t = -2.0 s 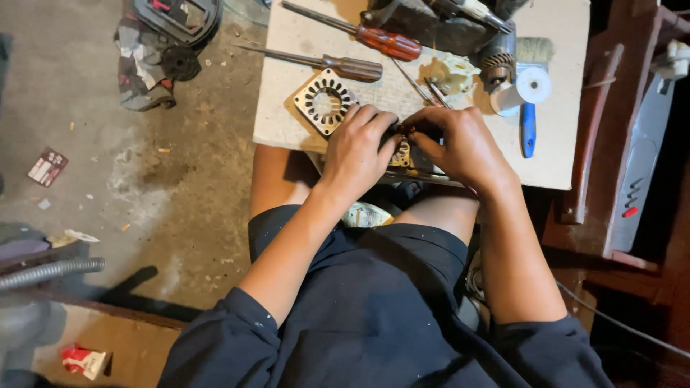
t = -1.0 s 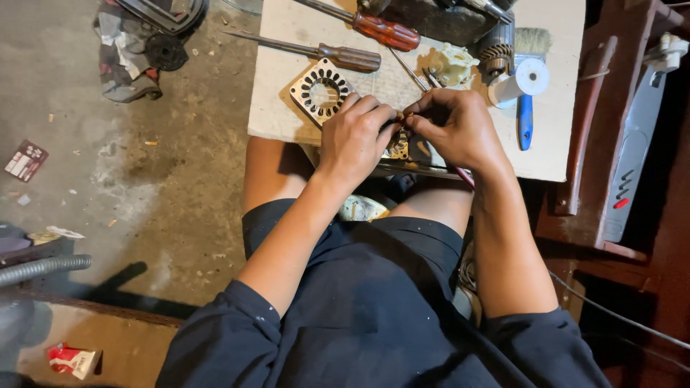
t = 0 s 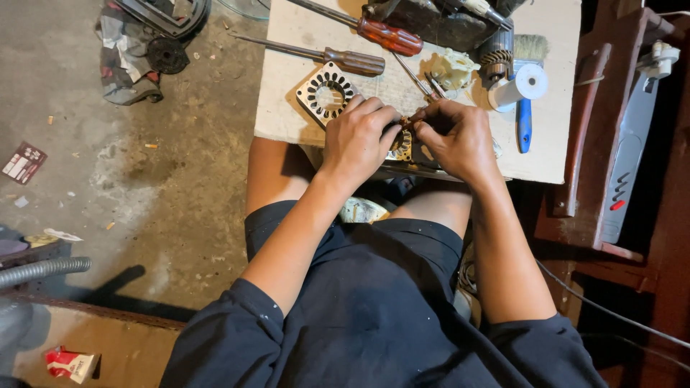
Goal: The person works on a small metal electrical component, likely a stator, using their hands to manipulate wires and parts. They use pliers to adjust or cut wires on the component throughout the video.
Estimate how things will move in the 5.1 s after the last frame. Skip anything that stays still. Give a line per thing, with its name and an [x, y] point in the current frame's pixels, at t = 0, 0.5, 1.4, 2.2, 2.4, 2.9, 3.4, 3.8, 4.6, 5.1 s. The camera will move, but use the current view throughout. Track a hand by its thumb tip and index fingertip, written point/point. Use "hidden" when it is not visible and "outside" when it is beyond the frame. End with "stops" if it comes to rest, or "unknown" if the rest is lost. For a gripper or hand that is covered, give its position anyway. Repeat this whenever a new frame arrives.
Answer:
metal stator with copper windings: [397, 144] [397, 142] [396, 142] [409, 139] [411, 144] [411, 146] [410, 149] [411, 148] [407, 148] [405, 147]
left hand: [398, 126]/[397, 120] [397, 125]/[396, 119] [396, 124]/[395, 120] [416, 137]/[417, 114] [420, 135]/[421, 122] [422, 126]/[422, 127] [420, 127]/[419, 126] [421, 127]/[419, 124] stops
right hand: [417, 126]/[417, 118] [410, 131]/[412, 127] [413, 128]/[416, 126] [430, 125]/[436, 120] [431, 123]/[439, 119] [424, 130]/[436, 103] [437, 111]/[435, 132] stops

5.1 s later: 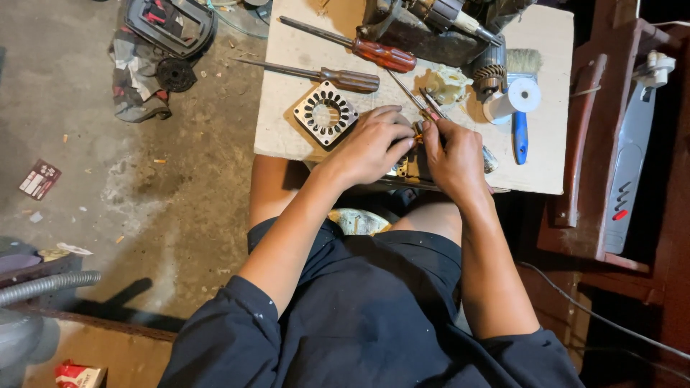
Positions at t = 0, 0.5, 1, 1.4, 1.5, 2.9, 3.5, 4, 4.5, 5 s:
metal stator with copper windings: [400, 163] [398, 161] [396, 159] [397, 161] [397, 161] [394, 154] [386, 156] stops
left hand: [411, 141]/[415, 137] [414, 143]/[415, 143] [406, 141]/[412, 140] [408, 144]/[414, 141] [408, 143]/[414, 140] [406, 154]/[407, 109] [401, 174]/[397, 116] [398, 173]/[398, 123] stops
right hand: [429, 124]/[430, 143] [428, 124]/[431, 146] [430, 124]/[433, 146] [430, 125]/[434, 146] [431, 124]/[435, 147] [420, 138]/[417, 135] [414, 140]/[411, 137] [411, 142]/[407, 138] stops

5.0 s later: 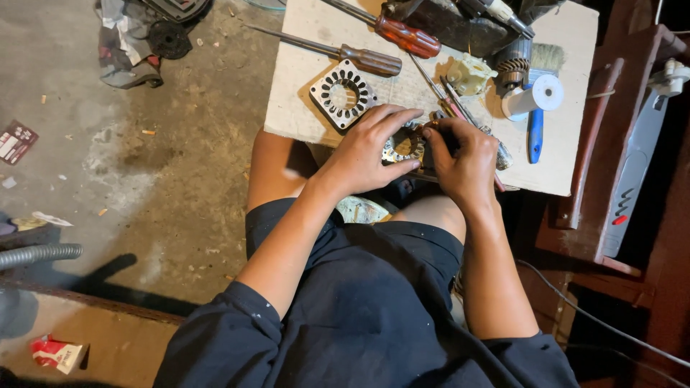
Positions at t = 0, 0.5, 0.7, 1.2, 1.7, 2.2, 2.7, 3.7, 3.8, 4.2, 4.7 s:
left hand: [418, 164]/[420, 114] [414, 162]/[414, 137] [414, 162]/[411, 139] [415, 165]/[412, 137] [420, 168]/[432, 130] [422, 167]/[433, 131] [425, 165]/[416, 139] [421, 165]/[427, 143] stops

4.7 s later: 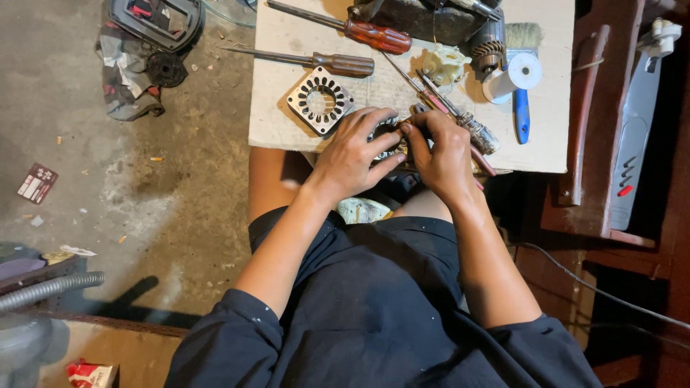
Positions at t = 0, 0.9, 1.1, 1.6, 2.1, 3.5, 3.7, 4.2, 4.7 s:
metal stator with copper windings: [387, 142] [389, 140] [390, 138] [396, 138] [401, 136] [390, 139] stops
left hand: [404, 155]/[400, 136] [407, 162]/[414, 120] [409, 166]/[414, 126] [415, 166]/[420, 124] [412, 152]/[419, 110] [401, 157]/[402, 110] [405, 156]/[399, 109] [389, 129]/[397, 107] [395, 124]/[392, 110]
right hand: [405, 126]/[408, 125] [413, 129]/[413, 122] [412, 131]/[410, 126] [415, 128]/[414, 124] [418, 128]/[423, 120] [400, 121]/[402, 109] stops

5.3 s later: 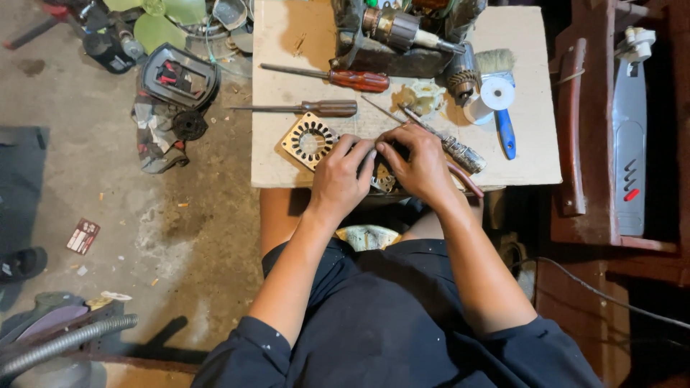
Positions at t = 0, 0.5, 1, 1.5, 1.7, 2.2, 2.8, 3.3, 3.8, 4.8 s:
metal stator with copper windings: [379, 171] [377, 166] [374, 159] [374, 166] [376, 162] [375, 163] stops
left hand: [372, 154]/[374, 148] [373, 173]/[353, 128] [386, 170]/[373, 137] [366, 175]/[381, 145] [370, 182]/[379, 144] [367, 174]/[376, 148] [365, 174]/[375, 149] [365, 173]/[373, 150] [362, 175]/[368, 141] [361, 176]/[378, 144]
right hand: [379, 146]/[380, 143] [388, 160]/[386, 143] [393, 149]/[391, 136] [379, 183]/[384, 148] [383, 178]/[387, 145] [372, 179]/[386, 146] [376, 175]/[387, 150] stops

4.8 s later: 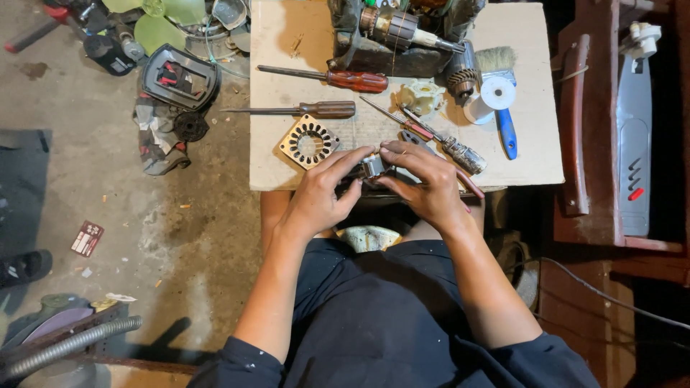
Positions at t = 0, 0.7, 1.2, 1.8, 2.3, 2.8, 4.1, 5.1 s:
left hand: [359, 181]/[375, 149] [360, 177]/[371, 143] [364, 178]/[371, 144] [364, 177]/[376, 148] [363, 176]/[370, 143] [379, 176]/[372, 142] [367, 167]/[360, 133] [374, 171]/[366, 133]
right hand: [374, 177]/[381, 156] [380, 173]/[382, 152] [374, 179]/[384, 150] [377, 174]/[386, 149] [376, 179]/[385, 145] [388, 156]/[388, 136] [377, 159]/[371, 139] [389, 149]/[388, 130]

